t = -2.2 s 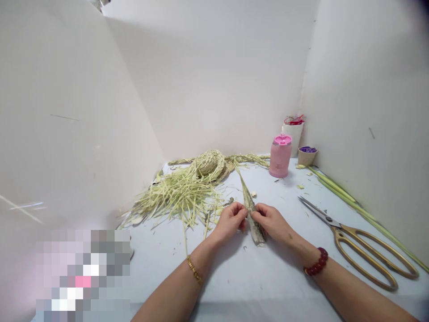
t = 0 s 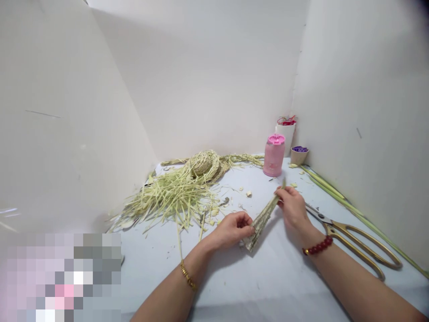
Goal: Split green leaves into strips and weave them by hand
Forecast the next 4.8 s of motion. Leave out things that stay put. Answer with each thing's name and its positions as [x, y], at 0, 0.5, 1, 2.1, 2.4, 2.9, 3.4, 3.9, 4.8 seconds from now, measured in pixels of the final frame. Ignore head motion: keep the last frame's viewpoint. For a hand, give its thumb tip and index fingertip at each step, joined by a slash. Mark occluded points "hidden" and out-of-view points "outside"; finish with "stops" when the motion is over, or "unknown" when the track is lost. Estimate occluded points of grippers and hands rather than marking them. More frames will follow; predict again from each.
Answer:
tapered green leaf: [264, 217] [252, 207] [252, 205] [248, 204] [248, 205] [260, 203] [261, 212] [264, 218] [264, 194]
bunch of thin leaf strips: hidden [239, 192] [236, 190] hidden hidden hidden hidden hidden [223, 192]
left hand: [254, 231]/[250, 229] [247, 213]/[240, 215] [245, 208]/[239, 213] [248, 213]/[243, 219] [247, 210]/[242, 217] [254, 223]/[247, 224] [254, 229]/[248, 228] [257, 236]/[250, 233] [235, 200]/[231, 202]
right hand: [275, 193]/[278, 192] [298, 183]/[292, 186] [249, 210]/[253, 214] [249, 216]/[255, 221] [249, 213]/[250, 217] [257, 207]/[255, 204] [269, 195]/[270, 194] [276, 191]/[281, 189] [257, 201]/[262, 207]

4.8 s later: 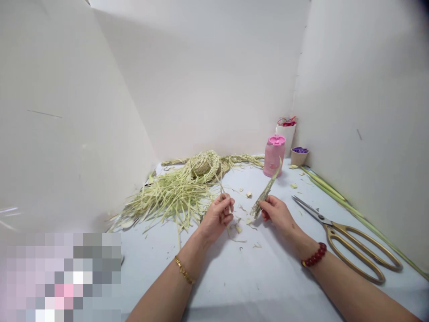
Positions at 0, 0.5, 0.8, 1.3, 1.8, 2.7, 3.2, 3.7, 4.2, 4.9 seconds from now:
tapered green leaf: [264, 195] [249, 202] [248, 202] [257, 201] [265, 210] [261, 193] [248, 200] [250, 197] [256, 198] [267, 202]
bunch of thin leaf strips: [223, 192] [239, 200] [242, 200] [246, 201] [250, 203] [225, 198] [238, 203] [240, 205] [245, 207] [239, 203]
left hand: [235, 200]/[232, 203] [249, 214]/[241, 218] [252, 216]/[245, 220] [252, 219]/[249, 221] [256, 226]/[249, 227] [238, 204]/[235, 207] [247, 214]/[242, 217] [250, 215]/[246, 217] [252, 221]/[251, 220] [249, 212]/[242, 215]
right hand: [257, 201]/[263, 208] [249, 215]/[256, 221] [251, 215]/[254, 219] [251, 215]/[249, 211] [276, 195]/[280, 194] [254, 204]/[260, 210] [249, 214]/[257, 221] [250, 214]/[255, 219] [253, 213]/[251, 212] [296, 188]/[298, 188]

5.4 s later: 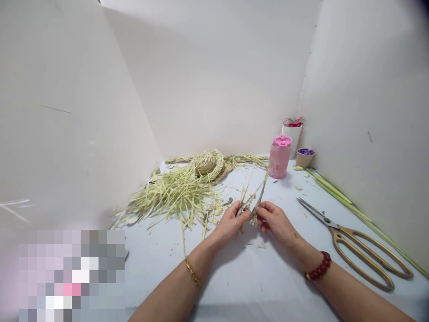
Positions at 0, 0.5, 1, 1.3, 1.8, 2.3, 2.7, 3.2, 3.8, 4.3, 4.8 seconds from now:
tapered green leaf: [260, 196] [254, 198] [250, 199] [250, 203] [249, 206] [251, 205] [253, 203] [256, 200] [268, 209] [257, 197] [256, 202]
bunch of thin leaf strips: [243, 204] [242, 206] [241, 208] [243, 211] [243, 213] [243, 212] [244, 210] [245, 208] [252, 211] [241, 202] [243, 204]
right hand: [253, 208]/[259, 215] [251, 212]/[255, 215] [251, 212]/[254, 218] [251, 217]/[252, 219] [249, 220]/[253, 223] [248, 220]/[255, 225] [252, 219]/[256, 223] [252, 215]/[255, 218] [272, 202]/[275, 203] [298, 187]/[300, 189] [252, 212]/[260, 219]

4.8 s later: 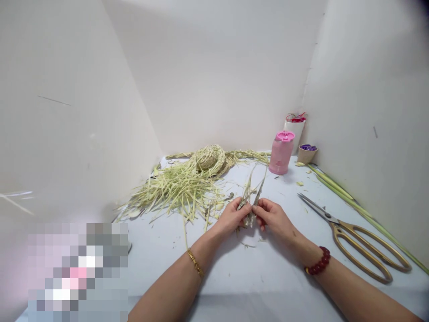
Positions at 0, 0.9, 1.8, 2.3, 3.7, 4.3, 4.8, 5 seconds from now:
tapered green leaf: [257, 197] [255, 203] [259, 200] [261, 198] [266, 193] [261, 195] [260, 197] [261, 200]
bunch of thin leaf strips: [245, 199] [243, 207] [248, 202] [248, 203] [235, 191] [247, 205] stops
left hand: [253, 205]/[247, 209] [252, 216]/[251, 216] [255, 213]/[254, 213] [256, 215]/[254, 215] [247, 199]/[243, 201] [253, 212]/[251, 214] [252, 211]/[252, 215] [257, 217]/[253, 220]

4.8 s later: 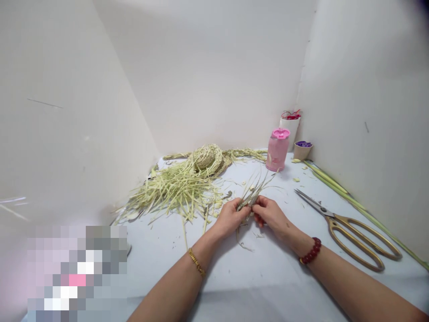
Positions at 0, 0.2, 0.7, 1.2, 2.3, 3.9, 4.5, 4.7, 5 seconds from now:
tapered green leaf: [257, 194] [259, 197] [278, 196] [270, 186] [271, 216] [241, 217] [275, 197] [277, 219] [262, 232]
left hand: [250, 209]/[250, 213] [255, 214]/[251, 218] [255, 218]/[247, 216] [250, 203]/[249, 205] [258, 209]/[258, 195] [250, 200]/[247, 205] [242, 198]/[244, 203] [241, 196]/[244, 200] [249, 201]/[247, 204]
right hand: [253, 209]/[253, 208] [256, 207]/[257, 206] [290, 184]/[292, 184] [277, 183]/[279, 184] [267, 188]/[268, 191] [270, 184]/[273, 196] [287, 175]/[289, 178] [264, 189]/[264, 195] [246, 206]/[249, 215]

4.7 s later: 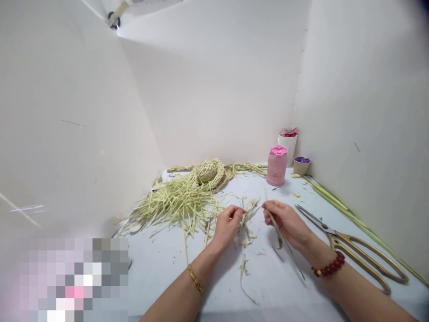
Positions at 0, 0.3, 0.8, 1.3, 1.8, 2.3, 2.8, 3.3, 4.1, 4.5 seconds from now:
tapered green leaf: [279, 234] [264, 248] [287, 239] [261, 242] [257, 253] [251, 232] [246, 228] [245, 228] [251, 230] [253, 225]
left hand: [243, 211]/[246, 215] [251, 215]/[249, 218] [239, 209]/[233, 214] [250, 216]/[248, 221] [259, 230]/[255, 235] [246, 212]/[247, 223] [246, 211]/[245, 219] [245, 211]/[246, 216] [254, 216]/[253, 225] [258, 227]/[259, 227]
right hand: [265, 204]/[266, 210] [248, 220]/[251, 230] [269, 203]/[270, 208] [252, 217]/[253, 226] [254, 218]/[248, 220] [267, 202]/[269, 207] [270, 199]/[268, 204] [269, 200]/[268, 203] [258, 209]/[259, 212] [261, 207]/[262, 207]

